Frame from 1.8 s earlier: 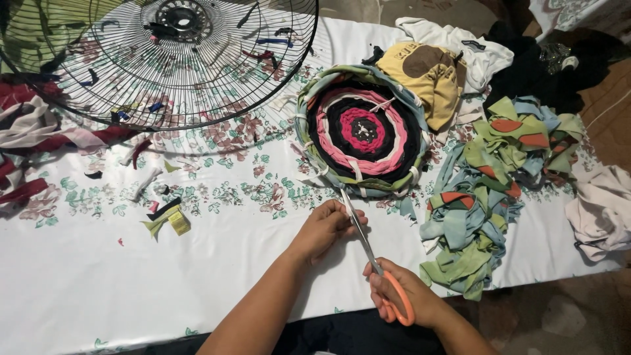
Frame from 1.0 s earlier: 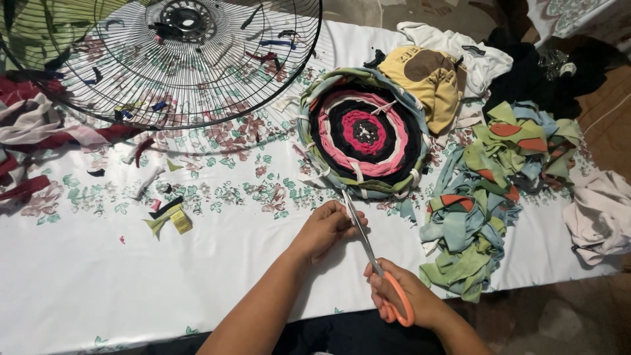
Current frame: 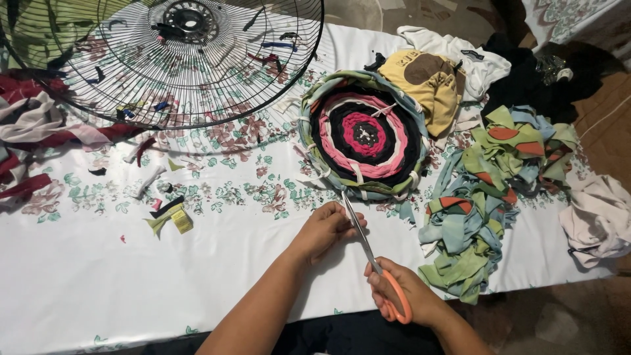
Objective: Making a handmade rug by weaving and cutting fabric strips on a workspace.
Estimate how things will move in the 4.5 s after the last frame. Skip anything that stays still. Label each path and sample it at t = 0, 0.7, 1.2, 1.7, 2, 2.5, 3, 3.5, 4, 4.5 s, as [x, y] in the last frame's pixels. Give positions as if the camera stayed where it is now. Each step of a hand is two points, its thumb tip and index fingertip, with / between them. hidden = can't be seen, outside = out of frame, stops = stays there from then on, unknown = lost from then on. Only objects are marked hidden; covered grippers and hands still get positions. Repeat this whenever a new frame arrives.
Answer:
orange-handled scissors: [375, 263] [246, 206] [229, 179] stops
left hand: [343, 217]/[346, 215] [351, 229]/[351, 212] [332, 210]/[332, 211] [338, 185]/[337, 191] [345, 178]/[333, 190] [340, 182]/[337, 187] [343, 183]/[338, 189] [342, 185]/[343, 187] [340, 180]/[341, 183] [338, 183]/[335, 192]
right hand: [370, 273]/[367, 279] [274, 210]/[260, 181] [349, 176]/[341, 164] [339, 226]/[337, 218] [334, 237]/[336, 225] [384, 190]/[378, 181] [338, 221]/[339, 211] [329, 230]/[331, 224] [344, 216]/[344, 210] [337, 217]/[339, 211]

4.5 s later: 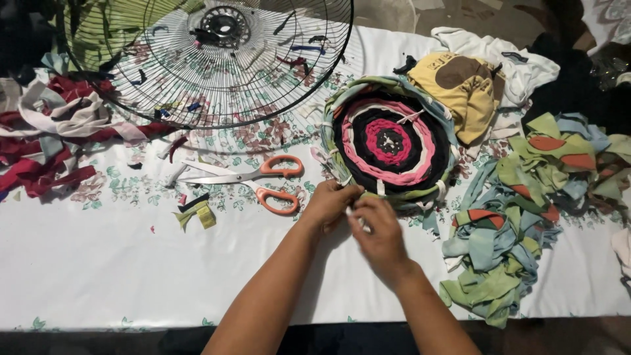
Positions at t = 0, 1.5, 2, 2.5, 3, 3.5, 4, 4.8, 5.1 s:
left hand: [358, 187]/[355, 196] [354, 185]/[356, 181] [349, 186]/[349, 186] [338, 211]/[334, 207] [336, 207]/[339, 198] [329, 207]/[337, 187] [336, 212]/[333, 210] [342, 191]/[345, 183] [347, 193]/[346, 191]
right hand: [354, 221]/[356, 216] [367, 188]/[358, 181] [367, 188]/[360, 181] [349, 222]/[356, 214] [352, 215]/[357, 212] [348, 218]/[353, 215] [346, 218]/[347, 209] [344, 229]/[345, 219] [348, 225]/[349, 216]

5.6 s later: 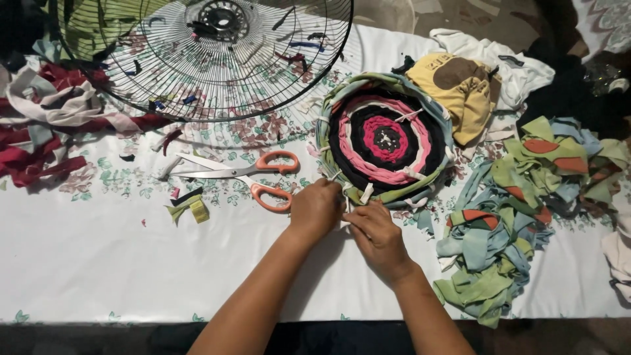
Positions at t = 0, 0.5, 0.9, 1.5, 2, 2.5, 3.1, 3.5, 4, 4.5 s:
left hand: [339, 197]/[337, 196] [332, 204]/[325, 202] [334, 217]/[331, 213] [347, 207]/[342, 204] [344, 210]/[354, 203] [344, 204]/[343, 198] [346, 203]/[349, 193] [345, 199]/[347, 194] [343, 202]/[340, 197] [345, 208]/[351, 206]
right hand: [352, 225]/[347, 216] [353, 229]/[350, 218] [358, 227]/[352, 217] [343, 230]/[340, 224] [343, 240]/[339, 228] [353, 201]/[349, 191] [352, 189]/[349, 181] [348, 209]/[354, 200] [356, 214]/[358, 208] [351, 217]/[349, 206]

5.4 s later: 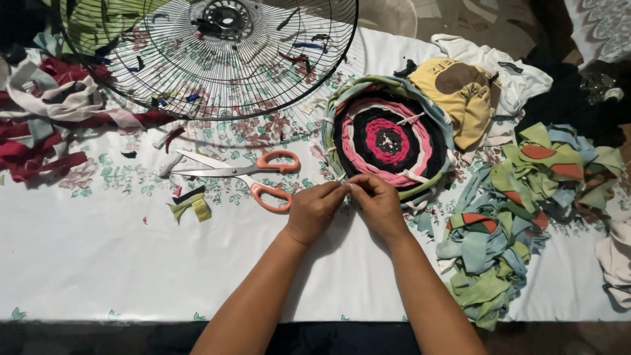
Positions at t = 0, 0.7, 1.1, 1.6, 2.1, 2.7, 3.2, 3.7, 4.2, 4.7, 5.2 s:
left hand: [342, 195]/[348, 186] [340, 185]/[342, 189] [333, 168]/[335, 177] [349, 201]/[343, 204] [345, 209]/[348, 204] [346, 211]/[353, 201] [348, 207]/[341, 193] [342, 199]/[333, 182] [342, 196]/[334, 182] [336, 194]/[332, 175] [327, 200]/[337, 193]
right hand: [352, 187]/[349, 184] [348, 228]/[349, 224] [360, 223]/[361, 223] [352, 209]/[351, 206] [355, 198]/[354, 196] [356, 198]/[356, 193] [352, 206]/[358, 196] [343, 213]/[351, 206] [348, 214]/[351, 203] [365, 211]/[365, 213] [364, 218]/[363, 222]

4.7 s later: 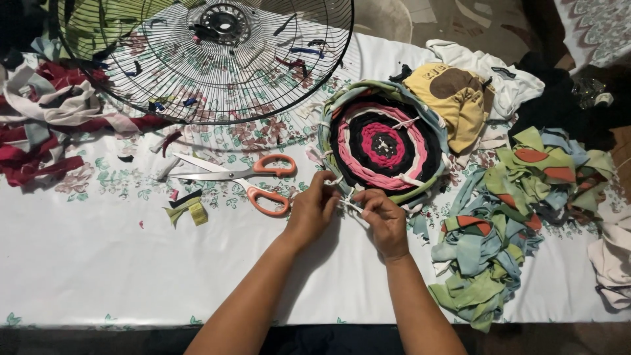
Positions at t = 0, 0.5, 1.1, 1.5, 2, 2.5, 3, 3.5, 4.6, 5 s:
orange-handled scissors: [245, 177] [245, 177] [245, 177] [245, 177] [245, 177] [245, 177] [245, 177] [265, 174] [378, 193] [382, 193]
left hand: [336, 196]/[332, 178] [327, 202]/[338, 195] [351, 197]/[354, 181] [361, 185]/[361, 183] [371, 240]/[373, 231] [320, 202]/[320, 203] [339, 214]/[340, 204] [346, 218]/[344, 195] [345, 216]/[354, 192] [354, 219]/[358, 216]
right hand: [365, 214]/[365, 215] [364, 220]/[363, 225] [395, 205]/[392, 200] [382, 219]/[386, 196] [381, 217]/[381, 191] [337, 208]/[339, 175] [343, 183]/[343, 167] [290, 196]/[280, 167] [357, 216]/[368, 201] [360, 218]/[373, 198]

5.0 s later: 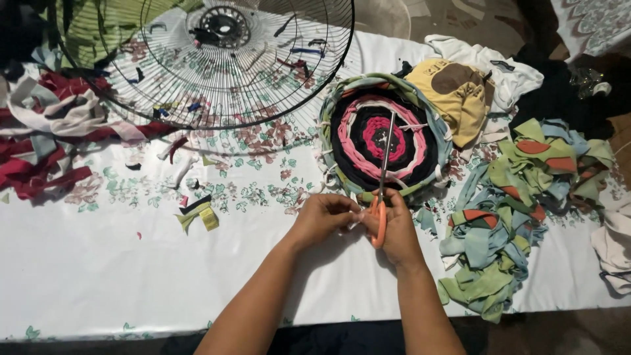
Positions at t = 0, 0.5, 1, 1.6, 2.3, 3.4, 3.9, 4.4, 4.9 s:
orange-handled scissors: [383, 188] [391, 186] [386, 235] [372, 253] [379, 269] [377, 270] [378, 270] [375, 264] [373, 263]
left hand: [355, 215]/[359, 211] [359, 201]/[361, 196] [348, 170]/[353, 157] [355, 195]/[360, 169] [363, 205]/[369, 183] [361, 203]/[370, 189] [364, 204]/[371, 183] [362, 207]/[362, 163] [362, 210]/[353, 157]
right hand: [362, 213]/[374, 193] [369, 209]/[382, 193] [384, 248]/[380, 245] [366, 264]/[363, 261] [373, 286]/[371, 280] [372, 286]/[369, 281] [374, 287]/[371, 282] [370, 282]/[369, 277] [368, 277]/[367, 275]

